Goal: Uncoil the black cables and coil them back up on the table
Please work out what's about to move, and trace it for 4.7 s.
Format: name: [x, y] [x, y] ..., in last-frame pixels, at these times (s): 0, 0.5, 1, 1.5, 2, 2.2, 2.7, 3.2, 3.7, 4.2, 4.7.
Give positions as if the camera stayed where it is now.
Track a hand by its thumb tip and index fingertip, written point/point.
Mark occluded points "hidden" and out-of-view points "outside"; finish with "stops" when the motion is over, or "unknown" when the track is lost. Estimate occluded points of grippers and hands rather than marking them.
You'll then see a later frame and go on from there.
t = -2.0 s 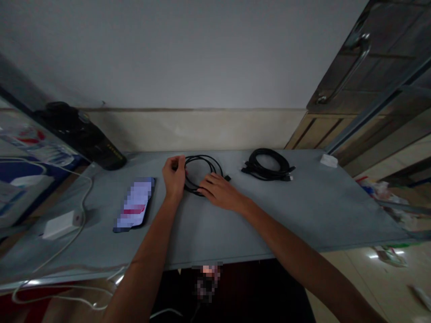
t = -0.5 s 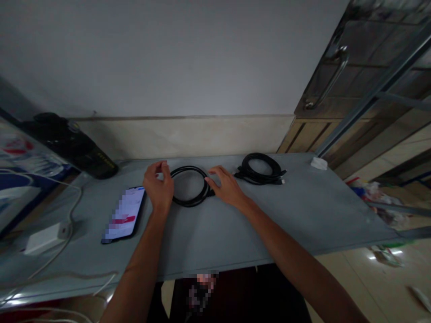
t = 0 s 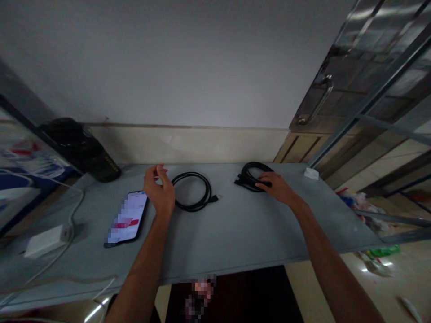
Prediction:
black cable: [257, 176] [275, 138] [212, 99] [202, 151] [210, 150] [201, 165] [194, 174] [240, 135] [256, 135] [246, 148] [190, 181]
left hand: [159, 169]/[164, 167] [176, 169]/[176, 167] [190, 180]/[189, 168] [195, 174]/[193, 172] [198, 183]/[197, 170] [178, 169]/[193, 172] [180, 166]/[189, 171] [159, 170]/[166, 166] [154, 170]/[160, 166] [171, 168]/[179, 164] [174, 165]/[187, 167]
right hand: [255, 183]/[258, 182] [287, 122]/[278, 138] [236, 80]/[226, 103] [210, 120]/[209, 127] [211, 122]/[212, 128] [198, 149]/[207, 158] [195, 167]/[204, 175] [331, 84]/[304, 97] [382, 101]/[356, 88] unknown

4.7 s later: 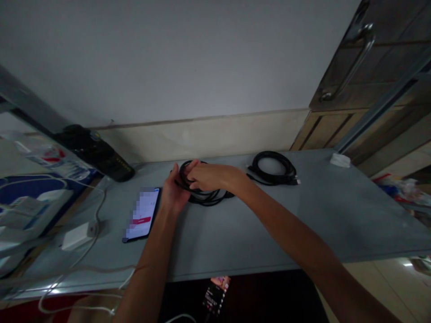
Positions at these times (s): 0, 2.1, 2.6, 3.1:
black cable: [195, 178] [200, 181] [207, 183] [207, 183]
left hand: [178, 162]/[192, 163] [189, 182]/[188, 170] [184, 168]/[180, 165] [182, 168]/[178, 164]

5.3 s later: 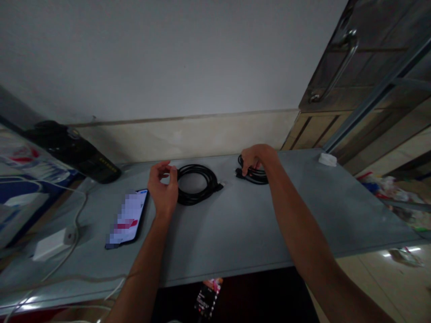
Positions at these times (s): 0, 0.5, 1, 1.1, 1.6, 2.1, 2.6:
black cable: [256, 168] [256, 165] [247, 112] [237, 115] [178, 164] [178, 171] [182, 172]
left hand: [174, 167]/[170, 163] [174, 167]/[170, 163] [176, 167]/[171, 163] [179, 167]/[173, 163] [164, 165]/[182, 169] [173, 162]/[179, 171] [176, 164]/[178, 172]
right hand: [244, 177]/[248, 170] [242, 165]/[245, 162] [251, 95]/[251, 98] [243, 95]/[244, 100] [177, 156]/[177, 158] [177, 166]/[179, 175] [177, 171]/[183, 176]

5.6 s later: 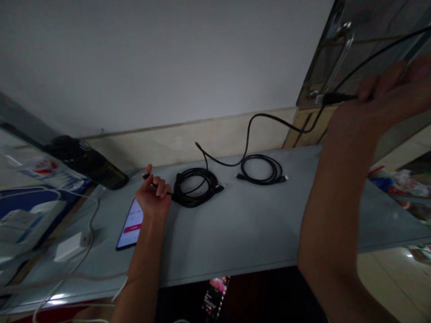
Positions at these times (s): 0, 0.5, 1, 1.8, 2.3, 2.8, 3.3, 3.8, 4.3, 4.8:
black cable: [249, 135] [244, 130] [234, 132] [190, 178] [190, 180] [191, 175] [191, 178] [194, 184] stops
left hand: [154, 178]/[151, 167] [147, 179]/[145, 168] [164, 176]/[164, 166] [172, 173]/[177, 168] [181, 172]/[180, 168] [179, 173]/[174, 164] [180, 177]/[172, 172] [181, 183]/[173, 172] [179, 185]/[177, 171] [181, 184]/[183, 172]

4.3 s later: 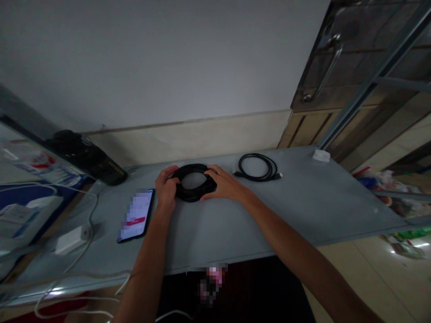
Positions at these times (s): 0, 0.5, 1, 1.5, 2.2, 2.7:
left hand: [179, 181]/[178, 168] [181, 180]/[183, 169] [187, 183]/[195, 178] [199, 188]/[204, 187] [198, 184]/[200, 186] [217, 182]/[219, 182]
right hand: [201, 204]/[202, 176] [202, 201]/[207, 181] [202, 195]/[205, 181] [204, 193]/[203, 176] [254, 182]/[260, 178] [258, 178]/[261, 180]

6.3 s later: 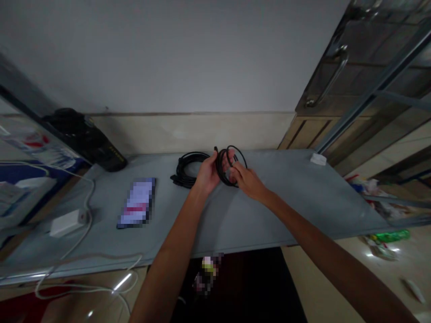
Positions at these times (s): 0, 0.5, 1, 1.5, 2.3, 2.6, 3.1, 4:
black cable: [230, 166] [218, 155] [223, 153] [213, 147] [217, 152] [208, 154] [202, 162] [212, 169]
left hand: [218, 150]/[226, 151] [200, 143]/[209, 138] [202, 140]/[214, 142] [178, 143]/[196, 142] [208, 147]/[203, 143] [195, 157]/[193, 154] [190, 166]/[182, 157] [203, 164]/[198, 159]
right hand: [231, 169]/[229, 173] [205, 173]/[206, 167] [208, 177]/[216, 170] [227, 153]/[240, 141] [232, 147]/[231, 155] [218, 155]/[222, 157] [211, 162]/[216, 164] [224, 160]/[227, 154]

